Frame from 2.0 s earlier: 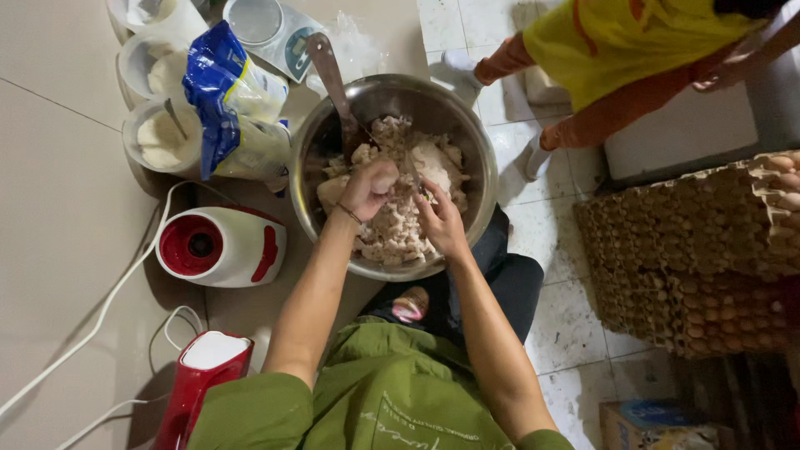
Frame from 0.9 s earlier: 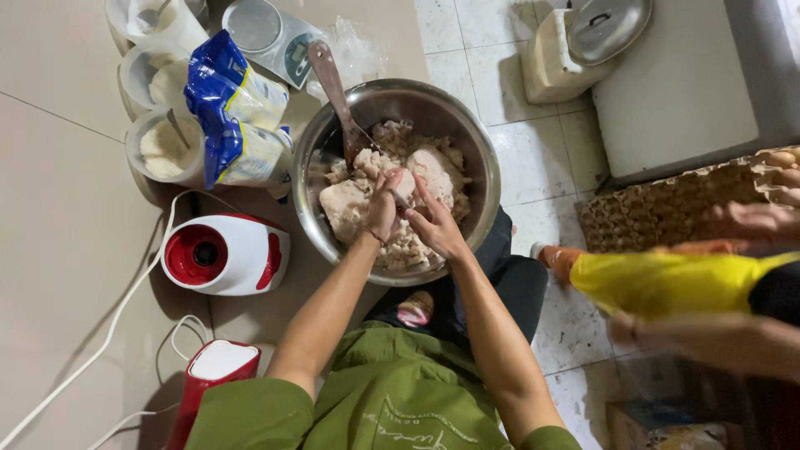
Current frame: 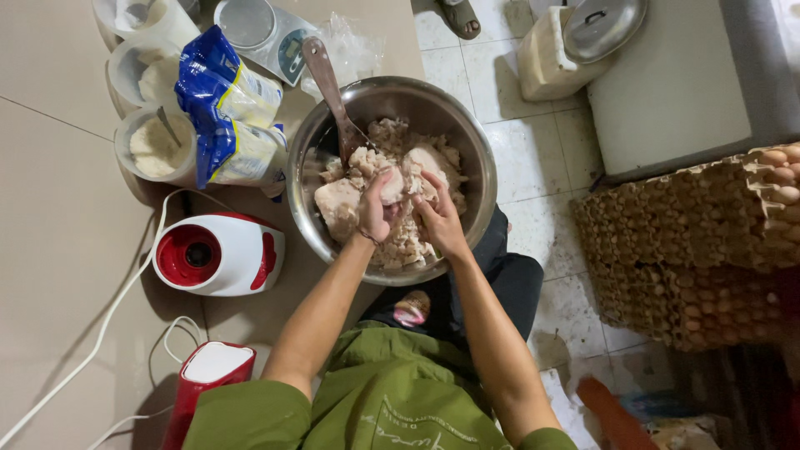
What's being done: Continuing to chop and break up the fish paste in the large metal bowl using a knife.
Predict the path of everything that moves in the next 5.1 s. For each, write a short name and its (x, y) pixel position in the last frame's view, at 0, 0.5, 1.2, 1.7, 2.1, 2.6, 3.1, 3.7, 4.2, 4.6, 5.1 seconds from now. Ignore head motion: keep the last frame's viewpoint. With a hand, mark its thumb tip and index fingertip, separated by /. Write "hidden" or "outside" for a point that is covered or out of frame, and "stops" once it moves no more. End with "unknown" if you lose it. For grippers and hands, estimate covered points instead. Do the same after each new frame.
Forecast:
small knife with green handle: (418, 200) (404, 210) (420, 205) (421, 216) (402, 210) (407, 209) (413, 202) (417, 197) (402, 205) (416, 200) (422, 198)
pale pink chunk of fish paste: (391, 186) (398, 188) (404, 198) (395, 187) (399, 190) (399, 188) (398, 189) (398, 183) (397, 184) (399, 187) (398, 198)
left hand: (391, 172)/(393, 171) (388, 173)/(392, 169) (401, 178)/(408, 175) (383, 164)/(400, 171) (391, 172)/(402, 181) (392, 174)/(408, 182) (390, 171)/(409, 187) (403, 175)/(404, 173) (383, 157)/(392, 180) (391, 167)/(404, 188) (380, 156)/(404, 188)
right hand: (419, 198)/(424, 173) (407, 211)/(411, 172) (419, 199)/(418, 183) (420, 199)/(421, 173) (405, 211)/(410, 175) (406, 207)/(410, 168) (411, 203)/(412, 179) (421, 196)/(435, 165) (404, 208)/(408, 174) (414, 199)/(412, 176) (422, 196)/(426, 194)

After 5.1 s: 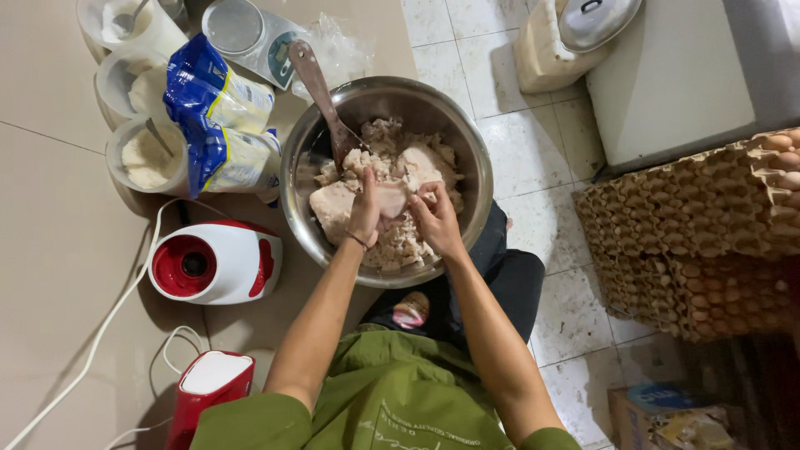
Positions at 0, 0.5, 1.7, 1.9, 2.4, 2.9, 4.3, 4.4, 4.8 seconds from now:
small knife with green handle: (416, 198) (409, 194) (393, 206) (397, 207) (398, 211) (400, 208) (391, 197) stops
pale pink chunk of fish paste: (390, 199) (386, 212) (391, 195) (391, 194) (393, 189) (393, 192) (387, 181) stops
left hand: (370, 157)/(396, 188) (391, 178)/(398, 182) (385, 172)/(386, 191) (387, 170)/(389, 192) (389, 166)/(398, 184) (390, 170)/(406, 189) (386, 168)/(395, 165) (387, 164)/(400, 163) (387, 161)/(404, 172)
right hand: (415, 195)/(420, 193) (410, 204)/(419, 162) (396, 212)/(397, 182) (397, 209)/(398, 186) (403, 212)/(402, 179) (400, 206)/(397, 179) (392, 203)/(399, 165) (391, 206)/(398, 168) (392, 194)/(395, 164)

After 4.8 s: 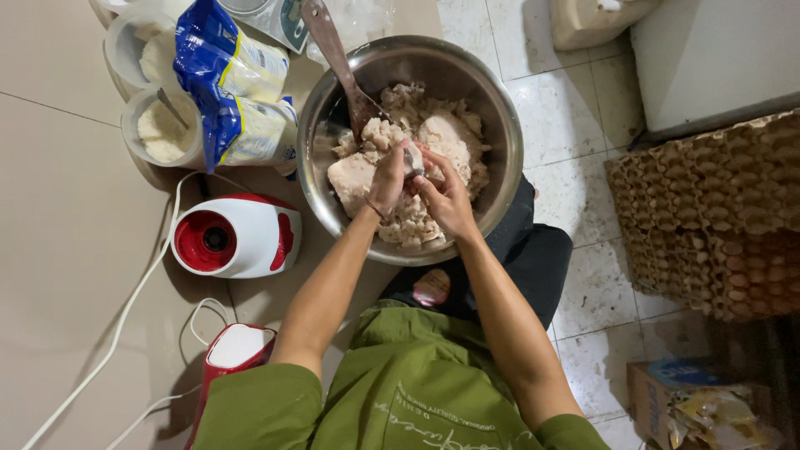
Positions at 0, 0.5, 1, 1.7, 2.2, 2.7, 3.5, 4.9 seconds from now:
small knife with green handle: (416, 176) (431, 183) (435, 183) (411, 175) (425, 173) (415, 184) (432, 177) (416, 184)
pale pink chunk of fish paste: (411, 159) (408, 158) (413, 161) (413, 163) (414, 168) (412, 163) (419, 174) (414, 166)
left hand: (410, 134)/(427, 146) (409, 137)/(428, 143) (406, 138)/(414, 144) (399, 141)/(406, 139) (409, 142)/(420, 149) (410, 137)/(406, 143) (419, 150)/(423, 159) (404, 144)/(420, 148)
right hand: (415, 172)/(419, 139) (434, 167)/(438, 151) (439, 165)/(445, 158) (419, 186)/(426, 149) (426, 172)/(425, 150) (418, 182)/(426, 140) (434, 175)/(429, 156) (421, 187)/(426, 148)

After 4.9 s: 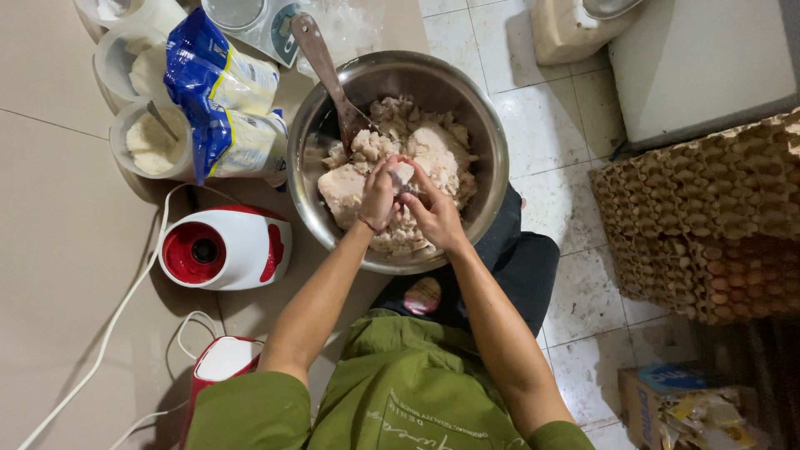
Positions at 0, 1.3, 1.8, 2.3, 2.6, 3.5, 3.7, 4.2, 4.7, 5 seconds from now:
small knife with green handle: (404, 193) (418, 186) (421, 192) (404, 184) (418, 185) (403, 190) (412, 181) (401, 191) (419, 187) (418, 191)
left hand: (392, 154)/(407, 158) (397, 163)/(405, 162) (396, 159)/(407, 151) (391, 160)/(405, 148) (413, 172)/(405, 155) (390, 158)/(403, 158) (393, 160)/(406, 160) (392, 158)/(405, 159) (399, 164)/(407, 163) (401, 183)/(400, 177)
right hand: (409, 196)/(413, 158) (416, 185)/(412, 165) (423, 185)/(424, 158) (407, 192)/(404, 160) (418, 187)/(419, 168) (409, 197)/(407, 162) (413, 186)/(407, 163) (403, 195)/(406, 159) (416, 186)/(411, 164) (413, 191)/(428, 153)

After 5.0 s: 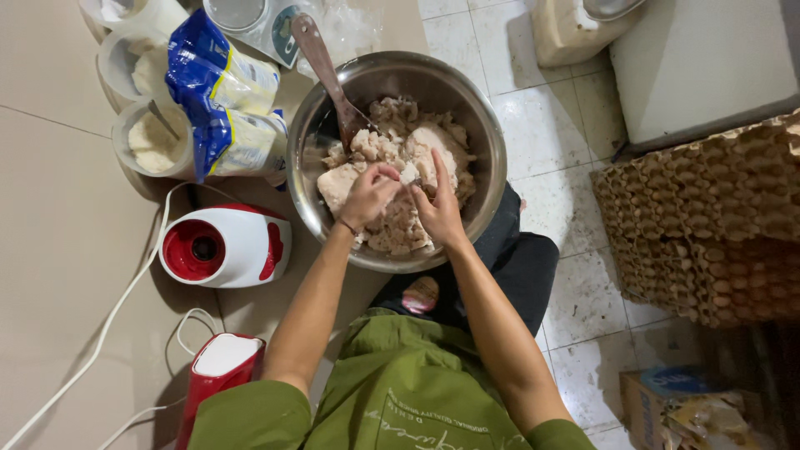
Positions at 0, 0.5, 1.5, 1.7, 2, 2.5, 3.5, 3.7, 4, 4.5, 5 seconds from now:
small knife with green handle: (416, 190) (411, 185) (397, 191) (406, 188) (412, 181) (399, 192) (410, 184) (417, 184) (424, 191) (391, 189) (395, 192)
pale pink chunk of fish paste: (389, 180) (376, 159) (392, 175) (393, 180) (392, 179) (396, 171) (387, 173) (384, 170) (385, 170) (389, 171) (394, 176)
left hand: (399, 182)/(398, 177) (394, 154)/(374, 157) (392, 147)/(406, 152) (396, 152)/(410, 160) (398, 158)/(399, 162) (389, 157)/(399, 151) (403, 174)/(397, 154) (388, 185)/(394, 156) (396, 173)/(388, 149) (381, 160)/(389, 158) (382, 158)/(396, 158)
right hand: (411, 190)/(426, 152) (407, 198)/(420, 150) (399, 198)/(402, 162) (403, 193)/(403, 165) (413, 185)/(413, 167) (402, 196)/(408, 161) (408, 187)/(408, 164) (415, 187)/(421, 158) (423, 175)/(430, 172) (397, 200)/(402, 152) (405, 200)/(409, 163)

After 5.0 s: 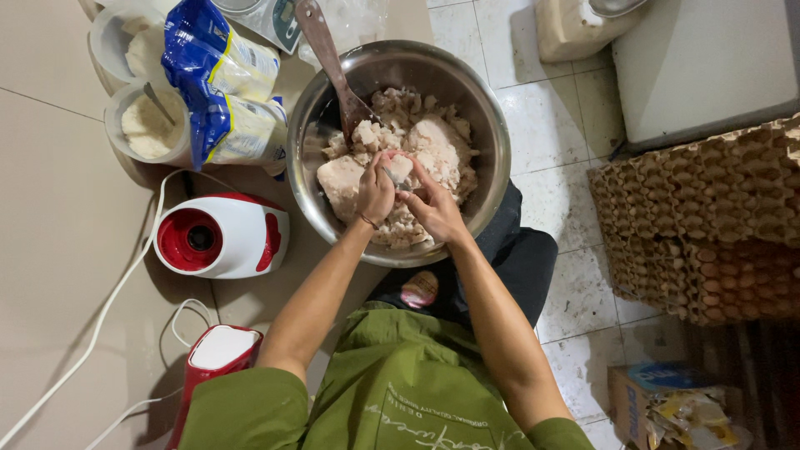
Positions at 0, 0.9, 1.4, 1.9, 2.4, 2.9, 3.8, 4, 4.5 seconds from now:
small knife with green handle: (398, 185) (430, 207) (395, 182) (401, 180) (418, 180) (429, 179) (432, 167) (429, 166) (421, 175)
left hand: (385, 151)/(400, 151) (398, 156)/(400, 155) (385, 148)/(398, 160) (393, 163)/(408, 173) (395, 160)/(403, 154) (426, 113)/(422, 115) (405, 99)/(411, 108) (435, 177)/(420, 167) (429, 161)/(413, 178)
right hand: (408, 194)/(412, 156) (424, 178)/(414, 169) (404, 194)/(412, 155) (412, 185)/(414, 154) (420, 185)/(411, 157) (426, 185)/(438, 177) (430, 191)/(456, 144) (427, 196)/(459, 147) (423, 200)/(445, 149)

